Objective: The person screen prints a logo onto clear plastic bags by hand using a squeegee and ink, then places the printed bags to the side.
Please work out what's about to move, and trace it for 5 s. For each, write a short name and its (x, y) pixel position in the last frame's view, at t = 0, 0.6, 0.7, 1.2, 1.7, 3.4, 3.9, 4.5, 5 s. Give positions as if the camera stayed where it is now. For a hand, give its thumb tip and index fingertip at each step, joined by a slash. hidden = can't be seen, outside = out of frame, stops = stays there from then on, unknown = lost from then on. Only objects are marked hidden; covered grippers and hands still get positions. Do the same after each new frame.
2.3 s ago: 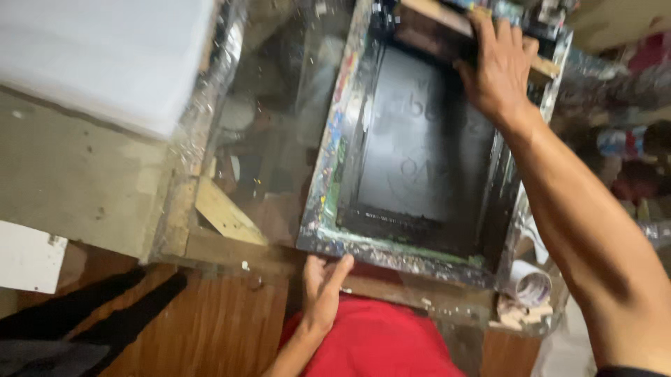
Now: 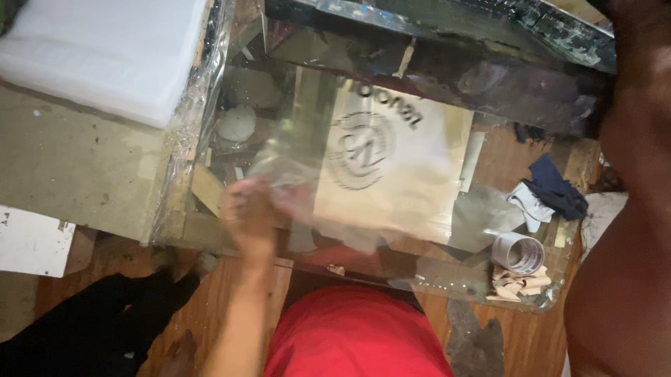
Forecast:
wooden squeegee: hidden (512, 132) (480, 153) (414, 191) (422, 112) hidden hidden (496, 166) (452, 28)
paint-stained screen printing frame: (440, 42) (445, 82) (433, 90) (411, 116) (413, 112) (463, 37) (456, 39) (440, 76) (411, 114)
clear plastic bag: (341, 157) (202, 161) (202, 161) (202, 161) hidden hidden hidden hidden hidden
clear plastic bag: hidden hidden hidden hidden hidden (392, 133) (264, 144) (191, 101) (191, 101)
left hand: (250, 198)/(248, 186) (221, 237)/(181, 217) (332, 253)/(310, 216) (335, 232)/(322, 242) (334, 234)/(330, 234) (330, 184)/(331, 181) (165, 172)/(151, 166) (299, 232)/(295, 214) (343, 241)/(321, 248)
right hand: (598, 19)/outside (531, 149)/(559, 121) (503, 176)/(516, 143) (406, 203)/(400, 172) (409, 124)/(410, 91) (667, 40)/(628, 23) (611, 86)/(620, 39) (524, 178)/(529, 156) (441, 44)/(441, 14)

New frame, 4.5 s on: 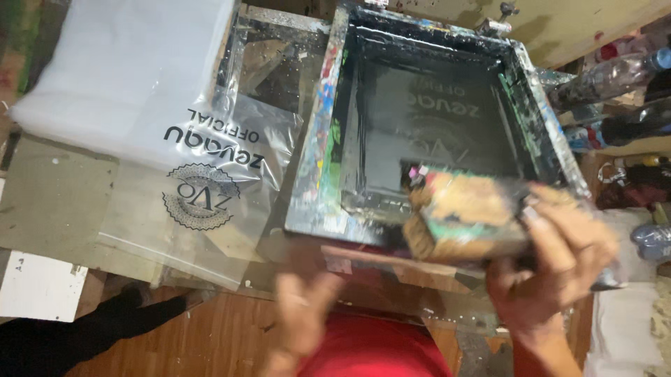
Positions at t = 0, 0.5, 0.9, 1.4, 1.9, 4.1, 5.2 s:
wooden squeegee: (498, 220) (446, 76) (425, 127) (417, 225) (424, 112) hidden (419, 229)
paint-stained screen printing frame: (440, 136) (411, 152) (411, 153) (412, 154) (411, 150) hidden (413, 152)
clear plastic bag: hidden hidden hidden hidden hidden (275, 186) (128, 268)
left hand: (309, 275)/(304, 256) (351, 278)/(329, 286) (352, 275)/(336, 276) (347, 267)/(337, 263) (347, 264)/(341, 258) (180, 230)/(154, 224) (341, 266)/(328, 274)
right hand: (525, 232)/(528, 212) (437, 90)/(435, 65) (416, 135)/(411, 118) (404, 234)/(402, 209) (415, 132)/(413, 93) unknown

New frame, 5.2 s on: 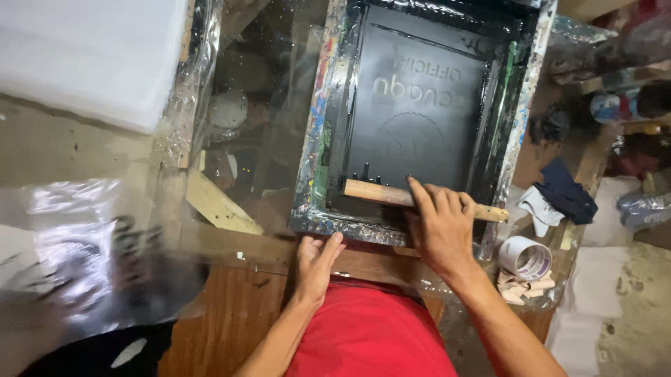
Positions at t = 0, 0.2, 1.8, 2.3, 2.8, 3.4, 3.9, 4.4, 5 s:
wooden squeegee: (424, 202) (420, 188) hidden hidden hidden (465, 191) (450, 11) (417, 206) (426, 115)
paint-stained screen printing frame: (421, 115) (419, 113) hidden hidden (469, 55) (434, 112) (416, 113) stops
clear plastic bag: hidden hidden (402, 141) (405, 138) (222, 150) (196, 164) (196, 164) (196, 164) hidden
left hand: (337, 237)/(323, 245) (336, 239)/(328, 241) (333, 213)/(308, 184) (322, 197)/(321, 196) (108, 201)/(91, 206) (352, 270)/(332, 262) (347, 255)/(326, 258) (341, 243)/(326, 249) (339, 234)/(333, 231)
right hand: (411, 208)/(412, 181) (404, 192)/(404, 167) unknown

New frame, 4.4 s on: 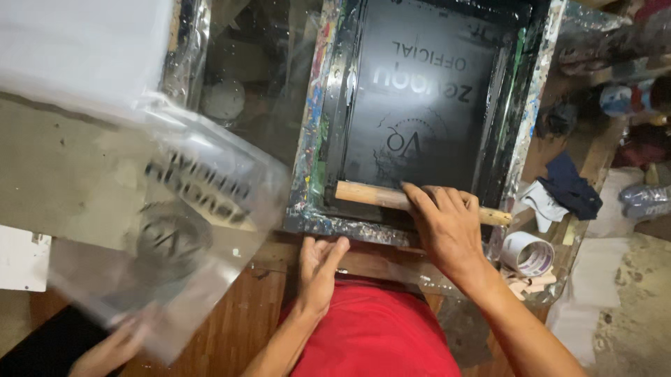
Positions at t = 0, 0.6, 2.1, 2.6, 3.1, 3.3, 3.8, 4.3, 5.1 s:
wooden squeegee: (421, 205) (432, 109) hidden hidden (593, 155) (519, 206) (424, 199) (433, 122) (491, 172)
paint-stained screen printing frame: (421, 110) (424, 106) hidden hidden (485, 88) (470, 111) (426, 111) (427, 102) (450, 95)
clear plastic bag: hidden hidden (408, 149) (371, 151) (192, 147) (192, 147) (192, 147) hidden hidden
left hand: (342, 241)/(327, 247) (340, 232)/(335, 229) (330, 197)/(324, 192) (278, 197)/(271, 187) (137, 246)/(95, 244) (305, 266)/(277, 232) (344, 235)/(333, 236) (344, 232)/(337, 231) (377, 270)/(357, 252)
right hand: (412, 205)/(406, 186) (422, 127)/(420, 89) unknown

